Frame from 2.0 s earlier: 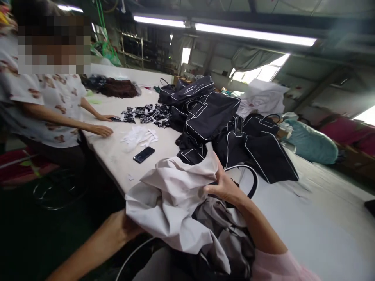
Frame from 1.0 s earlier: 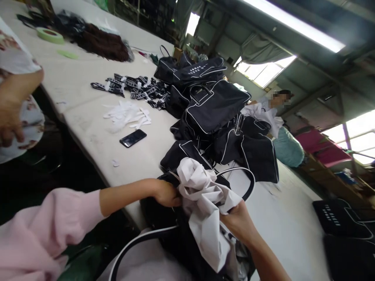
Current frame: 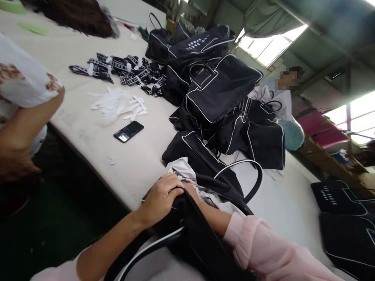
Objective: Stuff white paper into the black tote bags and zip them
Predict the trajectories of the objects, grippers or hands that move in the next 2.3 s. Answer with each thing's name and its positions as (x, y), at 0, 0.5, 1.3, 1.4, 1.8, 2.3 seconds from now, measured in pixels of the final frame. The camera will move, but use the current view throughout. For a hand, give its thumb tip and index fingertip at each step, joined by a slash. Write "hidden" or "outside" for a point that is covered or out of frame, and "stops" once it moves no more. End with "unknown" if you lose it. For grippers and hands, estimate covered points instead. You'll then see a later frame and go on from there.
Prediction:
crumpled white paper: (183, 173) (179, 170) (211, 211) (215, 214) (214, 216) (221, 224)
left hand: (182, 188)/(184, 194) (190, 210)/(207, 204) (184, 169)/(184, 166) (185, 172)/(185, 166) (190, 172)/(190, 168) (195, 173)/(208, 172)
right hand: (175, 189)/(174, 192) (189, 178)/(185, 172) (178, 195)/(180, 181) (179, 188)/(185, 175) (178, 199)/(181, 200) (186, 198)/(184, 194)

